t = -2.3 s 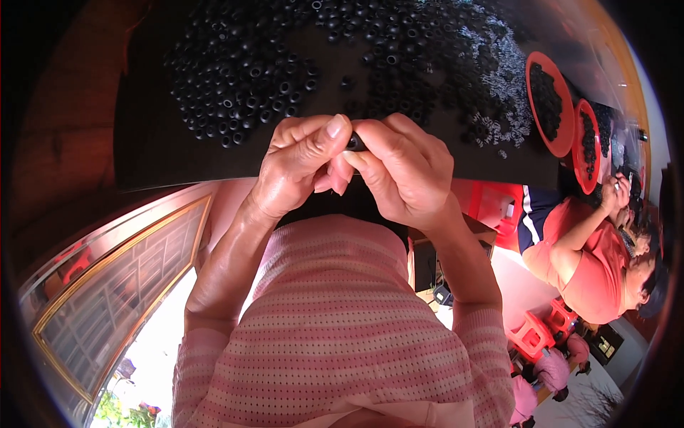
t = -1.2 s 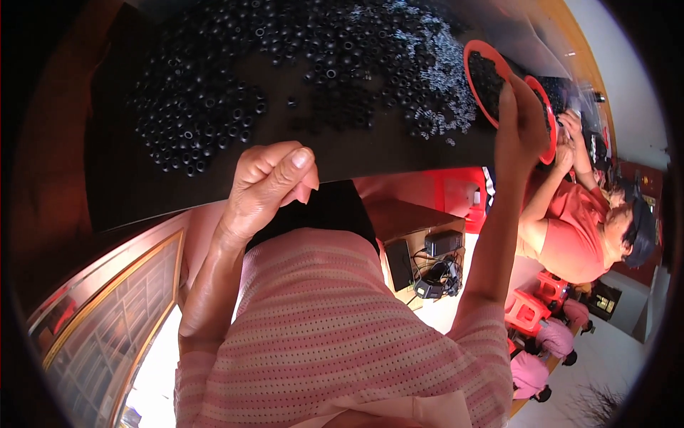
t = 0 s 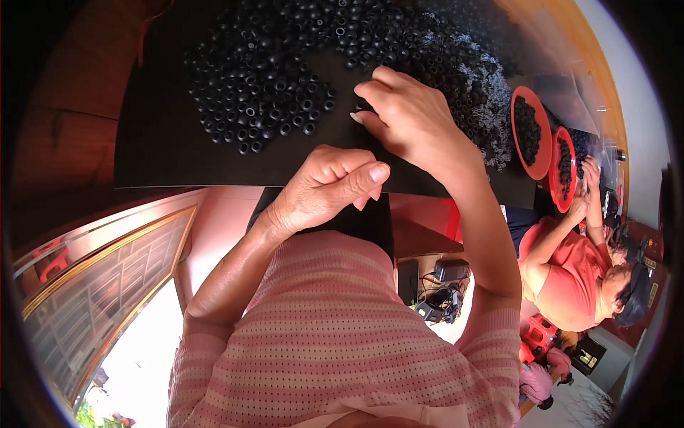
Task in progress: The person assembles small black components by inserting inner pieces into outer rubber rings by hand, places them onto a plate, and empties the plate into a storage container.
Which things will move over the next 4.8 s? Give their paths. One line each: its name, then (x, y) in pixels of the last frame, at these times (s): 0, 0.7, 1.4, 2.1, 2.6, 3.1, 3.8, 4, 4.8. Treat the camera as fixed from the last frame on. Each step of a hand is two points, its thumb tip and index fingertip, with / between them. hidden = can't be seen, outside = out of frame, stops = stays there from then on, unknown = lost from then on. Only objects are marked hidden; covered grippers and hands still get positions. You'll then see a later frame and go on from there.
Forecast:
black rubber ring: (361, 107) (383, 143) (370, 157) (374, 162) (373, 158) (373, 155) (361, 137) (363, 139) (388, 130)
small metal spring: hidden hidden hidden hidden (438, 96) (388, 149) (365, 134) (365, 138) hidden
left hand: (385, 165)/(370, 198) (368, 149)/(382, 136) (366, 144)/(371, 168) (369, 151)/(373, 173) (365, 145)/(373, 170) (362, 139)/(380, 160) (339, 119)/(368, 149) (341, 121)/(368, 150) (385, 133)/(380, 124)
right hand: (366, 112)/(367, 92) (383, 151)/(390, 132) (441, 102)/(439, 98) (439, 105)/(435, 96) (452, 101)/(446, 95) (399, 137)/(386, 128) (376, 139)/(374, 131) (380, 141)/(377, 130) (418, 120)/(384, 123)

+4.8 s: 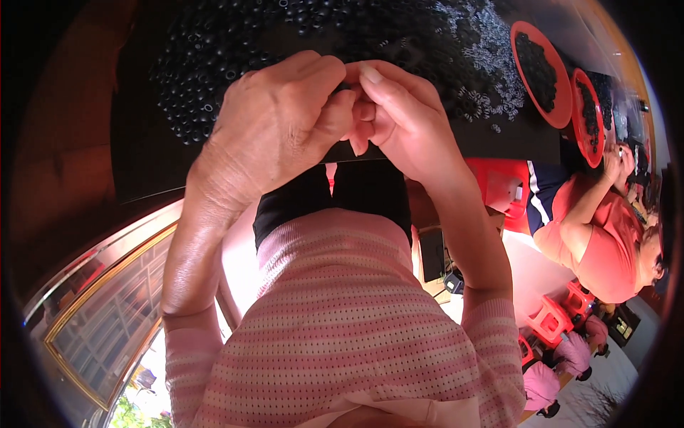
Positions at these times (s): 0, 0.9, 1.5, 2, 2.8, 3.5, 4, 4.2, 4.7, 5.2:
black rubber ring: (343, 89) (332, 65) (331, 112) (329, 115) (328, 118) (303, 108) (298, 103) (309, 115) (302, 110) (299, 103)
small metal spring: hidden hidden hidden hidden hidden (312, 99) (297, 98) (297, 100) (297, 103) hidden
left hand: (339, 93)/(333, 83) (330, 78)/(323, 74) (331, 120)/(326, 124) (328, 123)/(330, 124) (328, 125)/(327, 128) (282, 100)/(310, 107) (271, 92)/(317, 91) (287, 100)/(317, 122) (279, 98)/(312, 120) (286, 107)/(311, 121)
right hand: (372, 68)/(337, 82) (371, 69)/(349, 67) (436, 51)/(431, 46) (435, 42)/(442, 44) (428, 36)/(413, 27) (315, 85)/(311, 89) (302, 87)/(303, 96) (303, 87)/(305, 95) (300, 94)/(304, 99) (298, 110)/(302, 102)

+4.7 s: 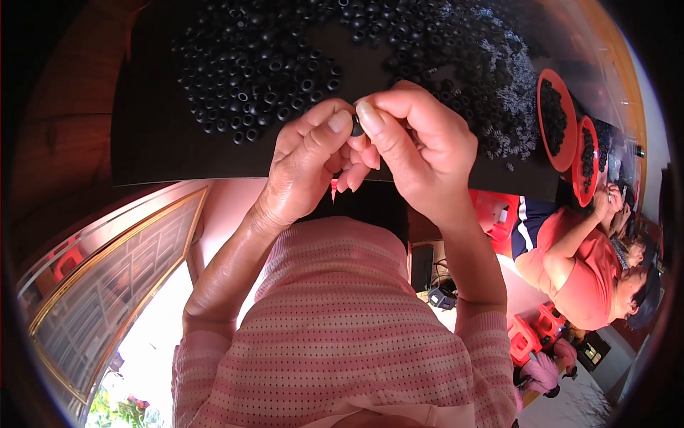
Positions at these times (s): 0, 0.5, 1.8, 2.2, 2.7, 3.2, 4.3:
black rubber ring: (356, 125) (353, 116) (371, 130) (363, 130) (365, 133) (368, 139) (376, 148)
small black inner plug: hidden hidden hidden (381, 105) (384, 133) (379, 139) (385, 153)
left hand: (337, 108)/(361, 136) (340, 118)/(360, 137) (354, 117)/(372, 140) (345, 109)/(368, 138) (347, 112)/(370, 136) (351, 120)/(371, 142) (361, 126)/(382, 152)
right hand: (367, 112)/(367, 117) (358, 126)/(364, 119) (384, 41)/(393, 39) (397, 111)/(392, 97) (389, 137)/(384, 125) (383, 148)/(385, 133) (389, 154)/(394, 141)

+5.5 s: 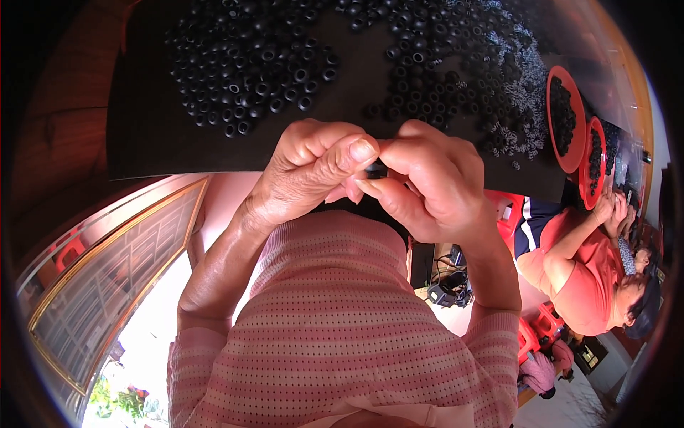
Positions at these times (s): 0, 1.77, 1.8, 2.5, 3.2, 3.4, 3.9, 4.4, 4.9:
orange-red plastic plate: (565, 119) (561, 117) (561, 117) (635, 120) hidden hidden (603, 101) (559, 123) (557, 115)
left hand: (362, 141)/(379, 168) outside outside outside (391, 205)/(383, 193) (390, 183)/(385, 178) (380, 161)/(378, 160) stops
right hand: (363, 181)/(372, 153) (574, 154)/(567, 155) (572, 155)/(567, 154) (650, 141)/(647, 142) unknown

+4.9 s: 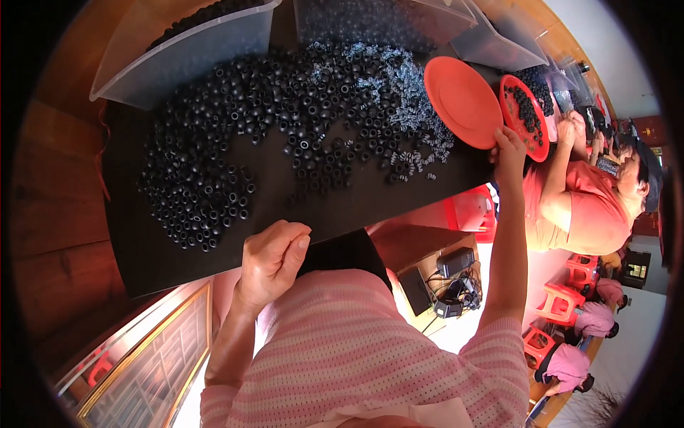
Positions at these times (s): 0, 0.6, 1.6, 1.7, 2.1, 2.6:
right hand: (496, 128)/(491, 125) (495, 127)/(488, 129) (380, 164)/(402, 122) (383, 163)/(398, 128) (389, 172)/(395, 155) (382, 173)/(385, 158)

